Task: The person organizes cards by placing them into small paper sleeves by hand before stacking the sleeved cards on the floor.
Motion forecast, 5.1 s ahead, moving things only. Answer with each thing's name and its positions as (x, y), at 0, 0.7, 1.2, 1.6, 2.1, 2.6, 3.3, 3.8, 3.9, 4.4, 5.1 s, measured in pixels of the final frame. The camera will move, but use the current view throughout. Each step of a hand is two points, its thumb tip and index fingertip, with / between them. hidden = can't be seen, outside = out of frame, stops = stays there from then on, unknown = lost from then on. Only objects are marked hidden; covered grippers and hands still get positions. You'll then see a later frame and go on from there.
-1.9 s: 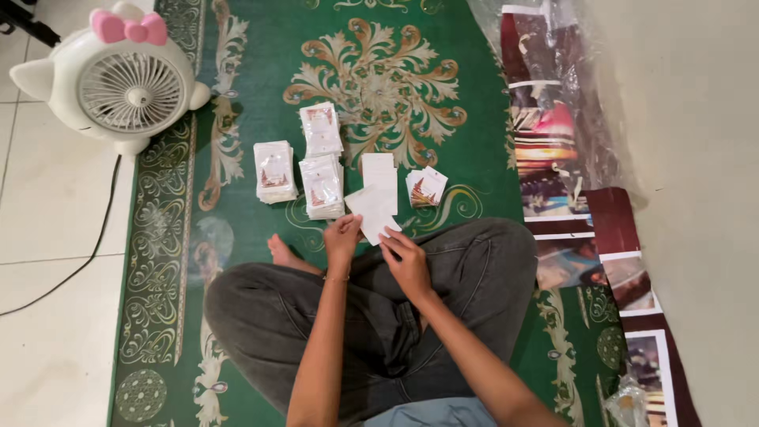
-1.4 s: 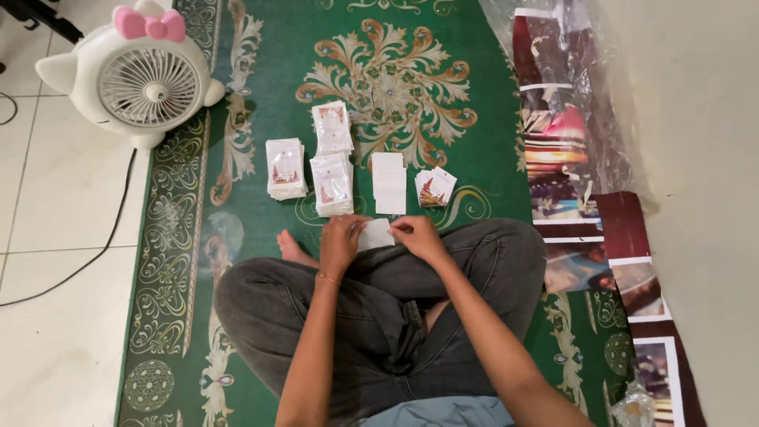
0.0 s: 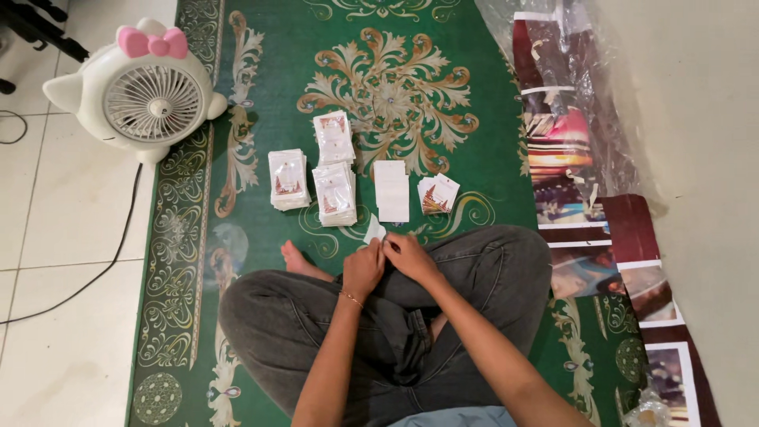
white card sleeve: (375, 232) (368, 236) (384, 226) (387, 228) (392, 241) (387, 257) (375, 225) (371, 216) (371, 217) (362, 219) (363, 232)
left hand: (384, 249)/(378, 251) (378, 247)/(373, 254) (354, 226)/(342, 222) (356, 229)/(345, 219) (402, 255)/(402, 232) (386, 250)/(392, 247) (366, 214)/(373, 196) (366, 212)/(391, 204) (370, 210)/(393, 206) (357, 206)/(381, 209) (361, 218)/(383, 221)
right hand: (385, 246)/(387, 251) (388, 245)/(388, 242) (403, 239)/(401, 229) (406, 235)/(406, 225) (403, 244)/(401, 243) (402, 257)/(403, 250) (393, 237)/(389, 228) (397, 231)/(387, 216) (400, 231)/(386, 221) (440, 192)/(448, 173) (449, 183)/(454, 172)

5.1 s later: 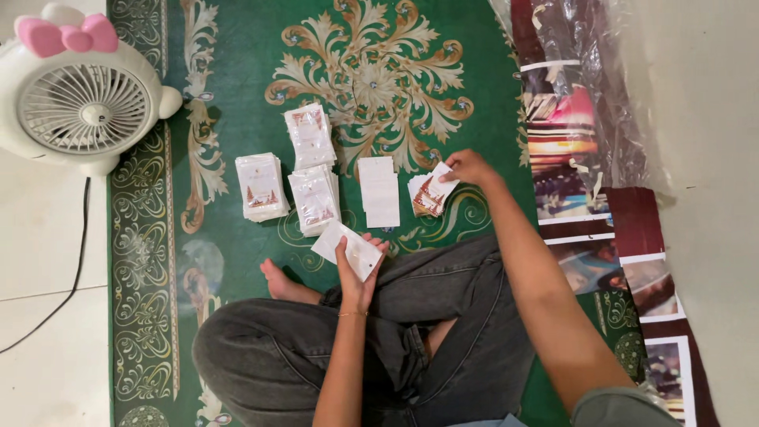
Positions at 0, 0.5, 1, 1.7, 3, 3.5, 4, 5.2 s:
white card sleeve: (347, 250) (347, 236) (351, 243) (351, 241) (362, 240) (370, 246) (372, 252) (400, 255)
white card with brown print: (436, 187) (413, 222) (398, 264) (396, 273) (394, 265) (387, 257) (382, 258) (395, 253)
left hand: (344, 235)/(369, 234) (331, 222)/(360, 212) (327, 230)/(363, 219) (325, 231)/(365, 218) (343, 235)/(389, 225) (355, 241)/(398, 226) (345, 258)/(408, 251) (374, 259)/(370, 248)
right hand: (439, 180)/(444, 167) (418, 228)/(421, 202) (404, 268)/(409, 247) (402, 276)/(400, 258) (404, 273)/(406, 255) (402, 271)/(406, 272) (401, 273)/(410, 274) (406, 267)/(416, 256)

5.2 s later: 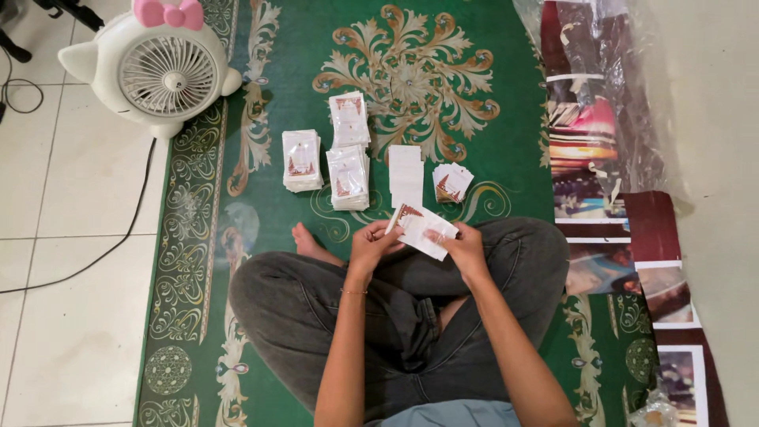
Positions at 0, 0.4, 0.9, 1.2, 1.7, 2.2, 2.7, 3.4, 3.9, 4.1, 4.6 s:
white card sleeve: (423, 230) (413, 235) (347, 177) (295, 157) (302, 163) (303, 157) stops
white card with brown print: (419, 228) (410, 228) (346, 171) (294, 151) (301, 158) (302, 152) stops
white card sleeve: (407, 179) (407, 179) (407, 179) (407, 179) (407, 179) (407, 179) (407, 179) (407, 179) (404, 162) stops
white card with brown print: (452, 183) (452, 183) (452, 183) (452, 183) (452, 183) (454, 184) (459, 181) (456, 177) (453, 175) (470, 169) (456, 177)
left hand: (399, 229)/(396, 221) (397, 220)/(392, 208) (335, 193)/(333, 191) (284, 164)/(279, 164) (286, 173)/(280, 174) (277, 164)/(274, 164) (321, 165)/(324, 159) (421, 188)/(401, 162) (413, 178)/(400, 162) (415, 176)/(399, 163) (408, 169)/(400, 161)
right hand: (428, 239)/(438, 231) (431, 239)/(430, 228) (419, 225)/(416, 215) (418, 224)/(413, 217) (415, 225)/(410, 219) (452, 187)/(467, 185) (457, 187)/(471, 186) (460, 182)/(469, 182) (459, 184)/(464, 177) (474, 174)/(480, 177) (466, 177)/(472, 180)

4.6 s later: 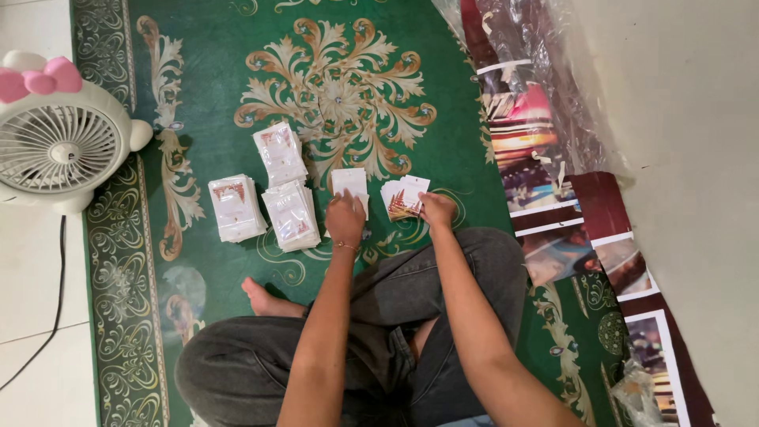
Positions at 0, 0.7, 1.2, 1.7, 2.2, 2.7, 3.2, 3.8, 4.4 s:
white card sleeve: (350, 197) (357, 216) (366, 271) (365, 264) (375, 256) (377, 263) (365, 263) (379, 278) (371, 277)
white card with brown print: (409, 196) (412, 191) (410, 205) (419, 211) stops
left hand: (358, 199)/(348, 191) (340, 191)/(333, 187) (363, 229)/(345, 210) (363, 253)/(353, 240) (371, 263)/(372, 260) (377, 263)/(374, 273) (380, 261)/(375, 272) (391, 294)/(366, 240) (388, 297)/(373, 239)
right hand: (420, 193)/(427, 194) (421, 190)/(427, 188) (413, 194)/(420, 195) (390, 256)/(388, 252) (380, 267)/(380, 260) (389, 264)/(396, 265) (387, 266)/(375, 260) (385, 265)/(380, 257) (378, 273)/(372, 261)

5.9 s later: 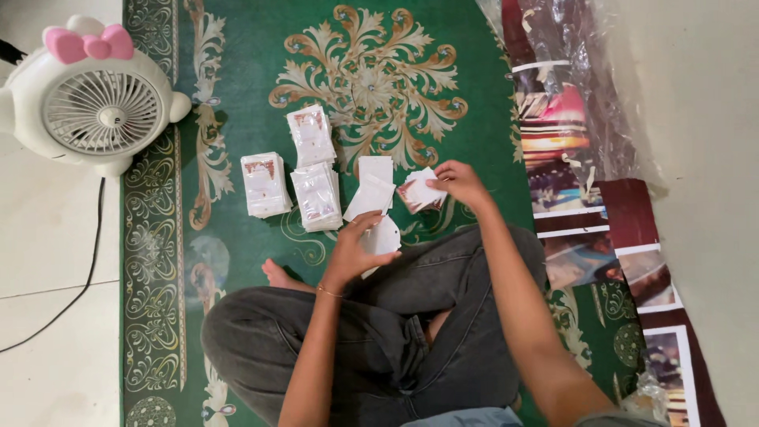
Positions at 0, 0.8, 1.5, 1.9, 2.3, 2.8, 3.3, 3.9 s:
white card sleeve: (378, 241) (376, 252) (371, 238) (375, 239) (377, 242) (390, 245) (394, 244) (399, 257)
white card with brown print: (421, 189) (407, 231) (415, 245) (417, 245) (415, 246) (412, 248) (407, 247) (409, 260)
left hand: (397, 258)/(385, 219) (398, 269)/(386, 230) (392, 265)/(381, 216) (392, 267)/(388, 219) (396, 271)/(395, 221) (394, 276)/(394, 223) (413, 282)/(409, 223) (420, 293)/(422, 236)
right hand: (428, 185)/(434, 176) (410, 246)/(405, 230) (415, 257)/(407, 226) (416, 260)/(406, 230) (416, 262)/(405, 228) (414, 275)/(410, 208) (425, 242)/(422, 234) (416, 254)/(417, 239)

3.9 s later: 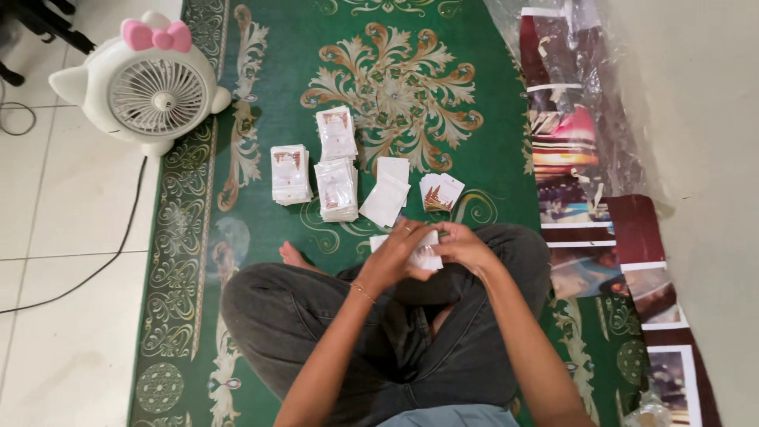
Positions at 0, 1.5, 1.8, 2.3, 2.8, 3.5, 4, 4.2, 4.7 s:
white card sleeve: (410, 250) (369, 169) (339, 126) (335, 131) stops
white card with brown print: (420, 251) (368, 176) (339, 131) stops
white card sleeve: (385, 200) (385, 200) (385, 200) (385, 200) (389, 187) (380, 209) (384, 209) (392, 212) (382, 222)
left hand: (428, 282)/(434, 227) (364, 237)/(355, 233) (359, 246)/(364, 243) (360, 247)/(366, 243) (365, 249)/(372, 245) (379, 211)/(370, 209) (375, 219)/(352, 211) (394, 227)/(382, 218) (387, 233)/(387, 230)
right hand: (426, 248)/(428, 235) (383, 184)/(386, 184) (352, 133)/(356, 133) (378, 164)/(387, 164) (400, 180)/(401, 168) (415, 217)/(405, 205) (407, 225)/(410, 220) (397, 232)/(401, 228) (392, 239)/(394, 234)

